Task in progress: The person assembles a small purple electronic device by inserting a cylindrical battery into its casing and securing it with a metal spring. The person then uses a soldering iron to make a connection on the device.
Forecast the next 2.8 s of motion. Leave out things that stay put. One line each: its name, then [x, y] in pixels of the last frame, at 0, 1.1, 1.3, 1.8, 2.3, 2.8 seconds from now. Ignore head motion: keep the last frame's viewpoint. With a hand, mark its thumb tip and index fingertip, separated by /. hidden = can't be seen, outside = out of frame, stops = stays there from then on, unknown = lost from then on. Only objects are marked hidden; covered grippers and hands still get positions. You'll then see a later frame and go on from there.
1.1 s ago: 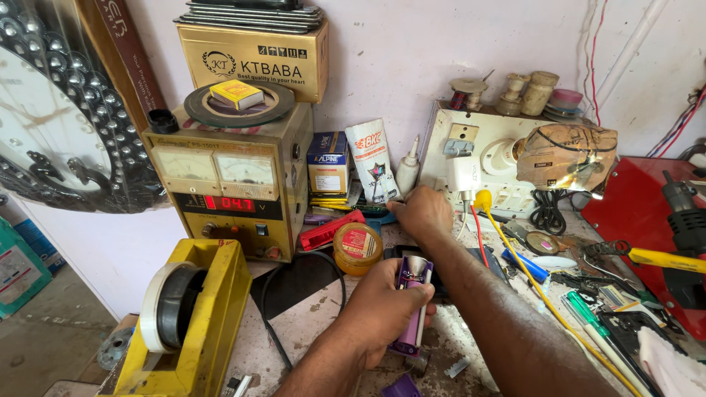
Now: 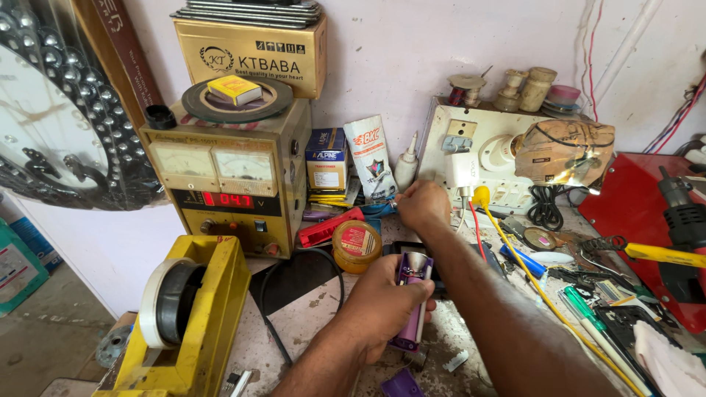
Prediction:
blue utility knife: [376, 210] [378, 195] [374, 200] [361, 206] stops
right hand: [397, 198]/[406, 200] [388, 176]/[387, 158] [381, 193]/[371, 175] [421, 216]/[407, 193] [438, 198]/[418, 188] [415, 210]/[405, 200]

